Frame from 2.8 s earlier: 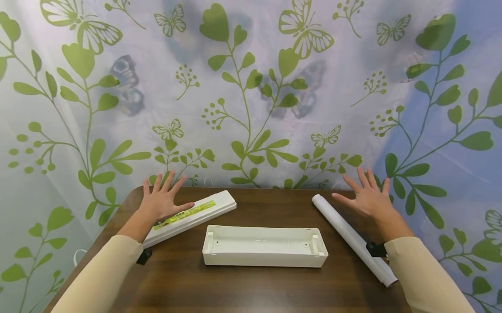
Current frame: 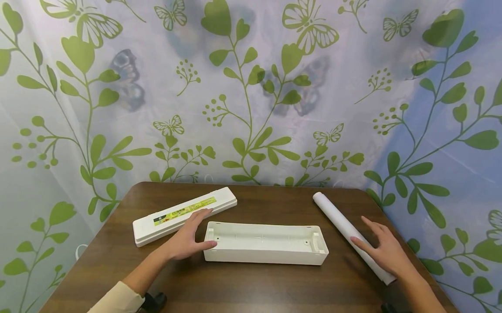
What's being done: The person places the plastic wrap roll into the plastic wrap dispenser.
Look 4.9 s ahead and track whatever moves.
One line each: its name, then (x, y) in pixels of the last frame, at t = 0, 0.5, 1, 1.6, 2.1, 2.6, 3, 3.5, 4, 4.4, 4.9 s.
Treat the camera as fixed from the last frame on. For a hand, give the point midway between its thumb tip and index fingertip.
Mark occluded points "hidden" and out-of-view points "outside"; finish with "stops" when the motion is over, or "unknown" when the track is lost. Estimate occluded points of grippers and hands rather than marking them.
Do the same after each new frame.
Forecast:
left hand: (217, 227) (218, 231) (218, 236) (216, 237) (216, 238) (216, 238) (216, 237) (216, 237) (217, 239) (220, 246) (224, 255)
right hand: (363, 229) (365, 232) (360, 236) (361, 238) (361, 240) (360, 240) (358, 239) (355, 238) (354, 234) stops

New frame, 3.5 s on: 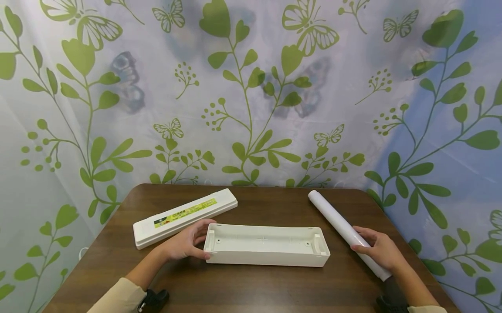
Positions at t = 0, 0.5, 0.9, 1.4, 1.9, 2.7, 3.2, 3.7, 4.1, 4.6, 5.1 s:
white plastic wrap roll: (347, 232) (346, 228) (346, 229) (347, 229) (335, 224) (313, 212) (303, 213) (295, 215) (288, 217) (282, 220) (277, 223)
left hand: (217, 240) (218, 242) (220, 248) (225, 258) (218, 249) (220, 236) stops
right hand: (356, 239) (355, 235) (356, 235) (358, 234) (348, 230) (326, 219) (318, 220) (311, 222) (306, 223) (302, 224) (298, 227)

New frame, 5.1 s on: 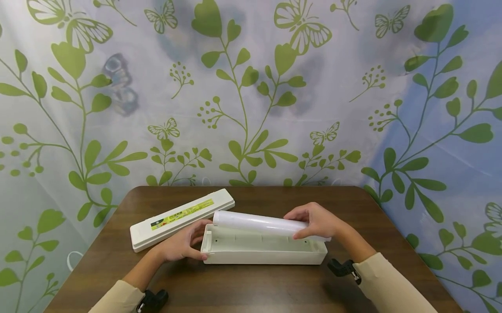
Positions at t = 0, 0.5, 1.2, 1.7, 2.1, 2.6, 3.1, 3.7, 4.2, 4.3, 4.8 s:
white plastic wrap roll: (271, 226) (267, 232) (264, 235) (263, 238) (264, 238) (265, 239) (264, 241) stops
right hand: (292, 230) (288, 235) (284, 238) (283, 241) (282, 242) (283, 243) (284, 244) (284, 245) (285, 245) (285, 246) (289, 243)

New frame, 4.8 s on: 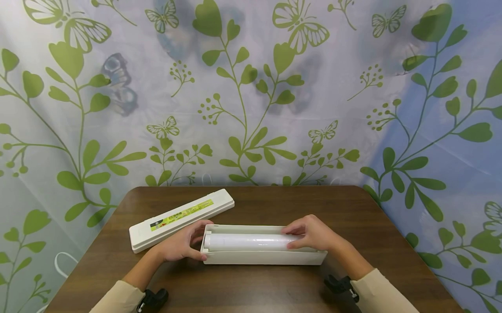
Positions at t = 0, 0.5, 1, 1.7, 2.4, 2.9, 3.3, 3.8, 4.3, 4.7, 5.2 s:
right hand: (288, 241) (295, 235) (308, 230) (325, 233) (322, 236) (319, 238) stops

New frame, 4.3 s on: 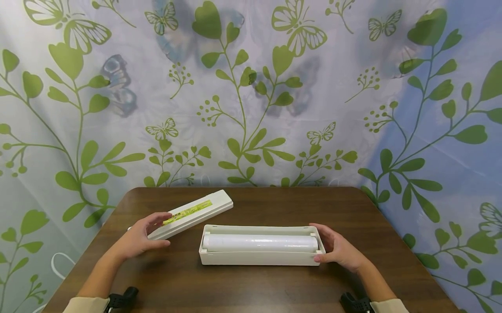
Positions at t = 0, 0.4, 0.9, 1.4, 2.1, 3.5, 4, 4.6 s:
left hand: (172, 230) (162, 226) (153, 228) (151, 232) (147, 235) stops

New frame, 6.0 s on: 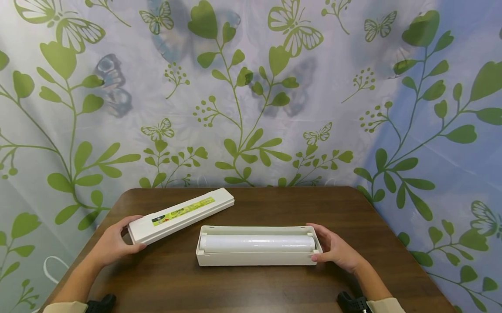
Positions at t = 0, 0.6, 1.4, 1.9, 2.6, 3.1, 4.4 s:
white dispenser lid with green label: (184, 212) (190, 209) (202, 204) (212, 202) (221, 202) (225, 203) (236, 209)
left hand: (147, 232) (154, 229) (164, 225) (172, 223) (180, 222) (182, 222) (190, 225)
right hand: (313, 241) (312, 241) (313, 241) (314, 238) (303, 214) (292, 200) (287, 199)

